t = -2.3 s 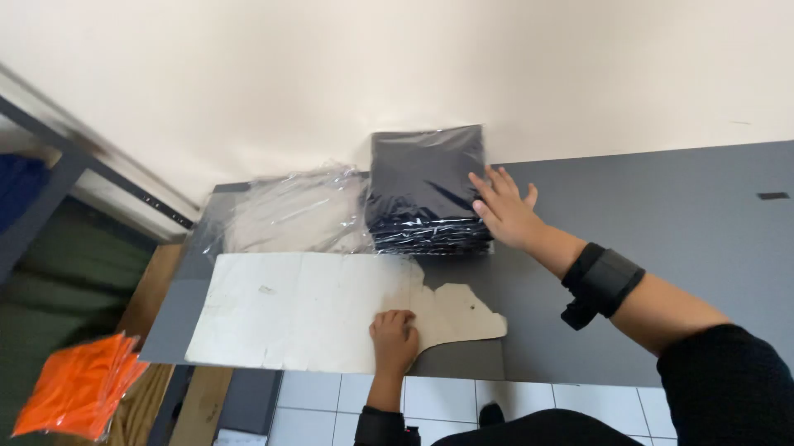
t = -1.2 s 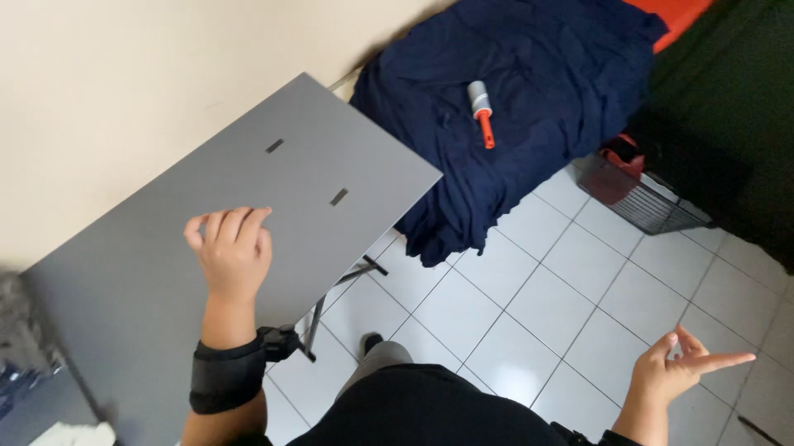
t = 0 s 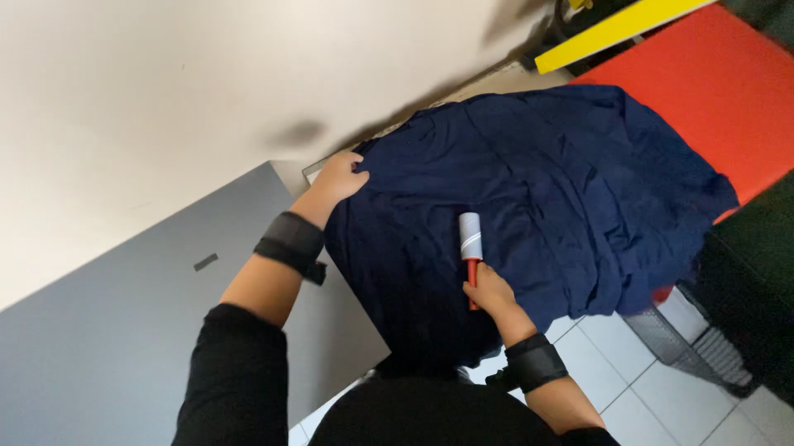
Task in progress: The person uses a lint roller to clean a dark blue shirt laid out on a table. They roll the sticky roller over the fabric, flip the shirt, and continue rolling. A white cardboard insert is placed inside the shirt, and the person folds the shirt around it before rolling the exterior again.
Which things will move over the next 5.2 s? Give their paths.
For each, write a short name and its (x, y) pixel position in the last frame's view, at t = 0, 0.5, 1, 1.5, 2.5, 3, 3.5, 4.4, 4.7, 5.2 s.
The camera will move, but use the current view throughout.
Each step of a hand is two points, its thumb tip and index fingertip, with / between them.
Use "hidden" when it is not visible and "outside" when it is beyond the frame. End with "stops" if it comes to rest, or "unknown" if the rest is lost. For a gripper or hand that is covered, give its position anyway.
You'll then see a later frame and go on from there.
lint roller with red handle: (471, 251) (517, 195) (540, 199) (565, 184) (601, 368) hidden hidden outside (150, 383) (250, 369)
dark blue long-sleeved shirt: (453, 211) (452, 211) (444, 214) (447, 241) (467, 343) (453, 374) (227, 368) outside (208, 429) (226, 433)
left hand: (367, 173)/(363, 161) (359, 171)/(345, 165) (450, 214)/(446, 198) (483, 339)/(499, 326) outside outside outside outside outside outside
right hand: (465, 285)/(480, 270) (508, 250)/(510, 241) (507, 247)/(511, 244) (517, 222)/(521, 215) (529, 273)/(548, 263) unknown

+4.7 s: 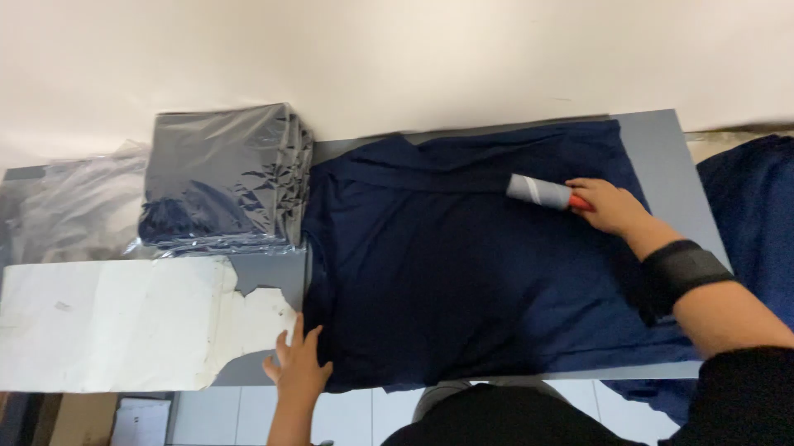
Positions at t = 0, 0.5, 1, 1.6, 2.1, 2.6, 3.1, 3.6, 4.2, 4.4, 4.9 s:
lint roller with red handle: (552, 196) (621, 237) (581, 164) (580, 134) (623, 207) (628, 304) (516, 296) (608, 269) (551, 292) (660, 289) (559, 327)
dark blue long-sleeved shirt: (478, 260) (488, 272) (494, 276) (489, 255) (476, 241) (472, 241) (465, 244) (468, 239) (476, 237) stops
left hand: (330, 370)/(320, 329) (320, 294)/(307, 281) (333, 205)/(325, 205) (346, 183)/(326, 167) (334, 228)/(321, 213) (358, 330)/(334, 290) (357, 322)/(328, 285) (357, 318)/(330, 281) (353, 314)/(332, 284) stops
right hand: (572, 213)/(564, 198) (652, 251)/(639, 230) (611, 179)/(600, 161) (599, 155)/(593, 125) (653, 226)/(654, 208) (639, 337)/(655, 308) (531, 334)/(549, 315) (590, 307)/(597, 297) (568, 337)/(569, 322) (639, 329)/(645, 320) (585, 379)/(581, 366)

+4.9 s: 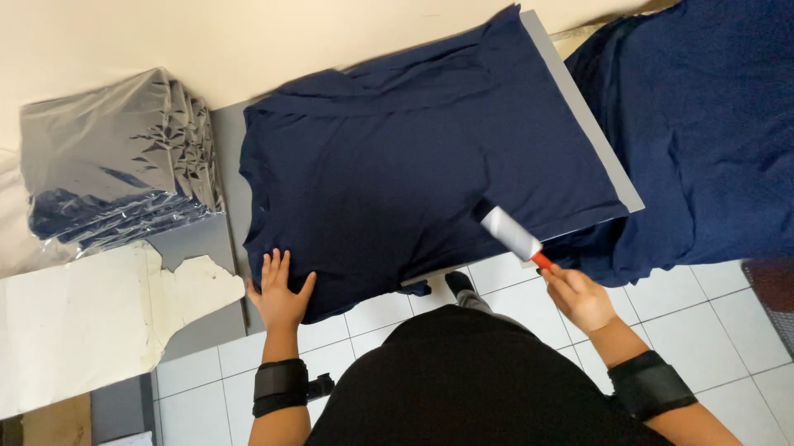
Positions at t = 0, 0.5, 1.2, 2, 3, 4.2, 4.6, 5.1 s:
lint roller with red handle: (519, 240) (550, 197) (513, 186) (468, 193) (321, 294) (521, 162) (445, 188) (547, 151)
dark blue long-sleeved shirt: (422, 173) (420, 173) (414, 171) (410, 178) (409, 189) (418, 191) (421, 195) (420, 188)
left hand: (315, 276)/(287, 252) (313, 274)/(287, 251) (304, 283)/(282, 252) (303, 287)/(275, 254) (293, 284)/(262, 264) (285, 284)/(258, 263) stops
right hand: (552, 283)/(545, 270) (561, 244)/(560, 235) (508, 228)/(506, 221) (474, 234)/(472, 229) (363, 312)/(361, 309) (510, 201)/(511, 196) (456, 231)/(458, 229) (541, 192)/(541, 188)

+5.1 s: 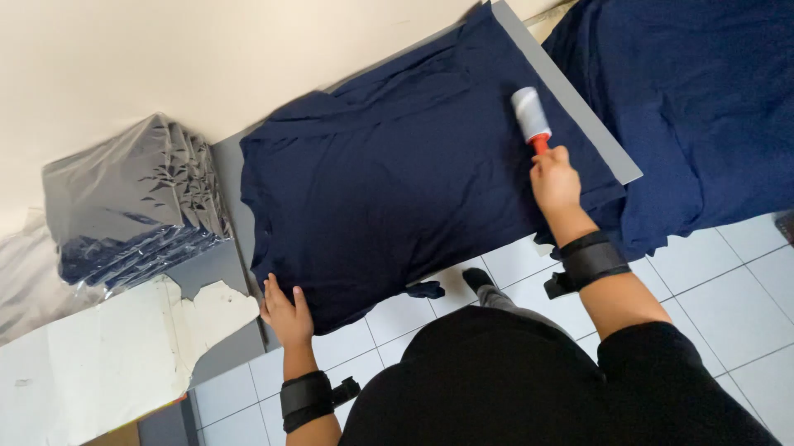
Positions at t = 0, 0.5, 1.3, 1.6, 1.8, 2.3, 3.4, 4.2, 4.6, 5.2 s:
lint roller with red handle: (533, 124) (479, 217) (524, 200) (611, 151) (557, 178) (626, 148) (545, 137) (435, 185) (426, 197) (339, 277)
left hand: (297, 287)/(270, 275) (298, 286)/(275, 273) (300, 285)/(278, 271) (301, 285)/(279, 271) (301, 285)/(279, 271) (299, 285)/(279, 272) (303, 283)/(289, 272) (295, 289)/(286, 277) (285, 288)/(278, 288) (276, 302)/(268, 286)
right hand: (534, 165)/(534, 161) (522, 243)/(514, 237) (557, 235)/(551, 226) (613, 198)/(612, 191) (586, 220)/(582, 212) (628, 195)/(626, 187) (555, 180)/(551, 171) (460, 224)/(455, 219) (449, 238)/(447, 232) (381, 300)/(375, 298)

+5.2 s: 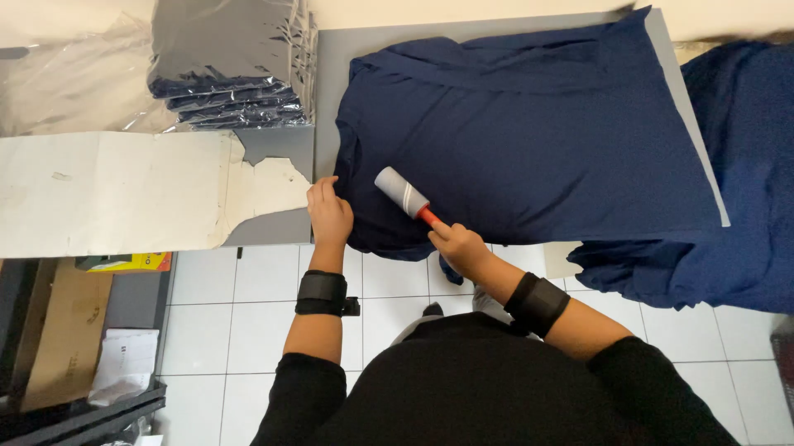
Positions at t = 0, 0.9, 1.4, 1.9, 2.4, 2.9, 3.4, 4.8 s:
lint roller with red handle: (409, 199) (411, 205) (610, 171) (533, 178) (648, 147) (695, 139) (571, 153) outside
dark blue long-sleeved shirt: (515, 139) (521, 144) (522, 148) (519, 153) (513, 160) (506, 161) (510, 165) (506, 158)
right hand: (440, 237)/(435, 233) (445, 242)/(441, 239) (592, 212)/(592, 205) (543, 223)/(543, 215) (621, 188)/(618, 186) (654, 174)/(649, 173) (586, 196)/(584, 191) (780, 229)/(774, 227)

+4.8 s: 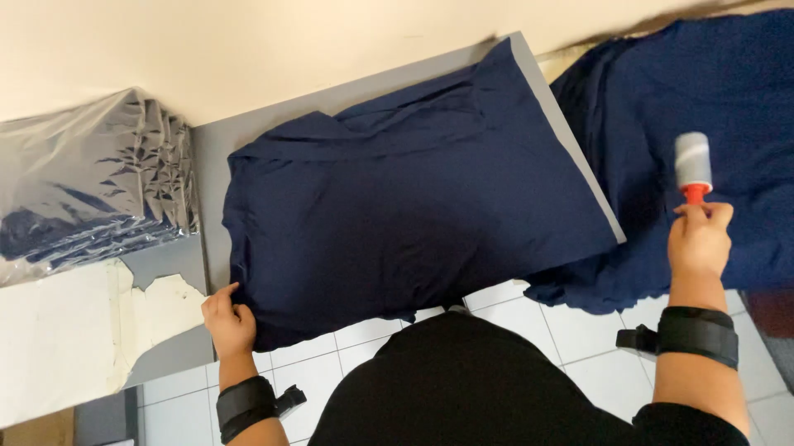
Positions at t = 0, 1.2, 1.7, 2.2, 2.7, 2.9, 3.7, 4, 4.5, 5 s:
dark blue long-sleeved shirt: (409, 204) (447, 224) (438, 194) outside (352, 7) (402, 118) (413, 144) (416, 151) (409, 152) (411, 162)
left hand: (235, 307)/(235, 284) (270, 238)/(234, 246) (260, 178)/(257, 172) outside (125, 115)/(94, 86) (246, 228)/(234, 212) (389, 232)/(393, 221) (348, 237)/(358, 235) (372, 285)/(384, 280) (393, 262)/(400, 263)
right hand: (685, 218)/(679, 217) (541, 90)/(527, 69) (520, 68)/(509, 60) outside (660, 10)/outside (612, 136)/(581, 111) (556, 219)/(547, 184) (553, 218)/(546, 184) (550, 213)/(542, 179) (549, 209)/(544, 176)

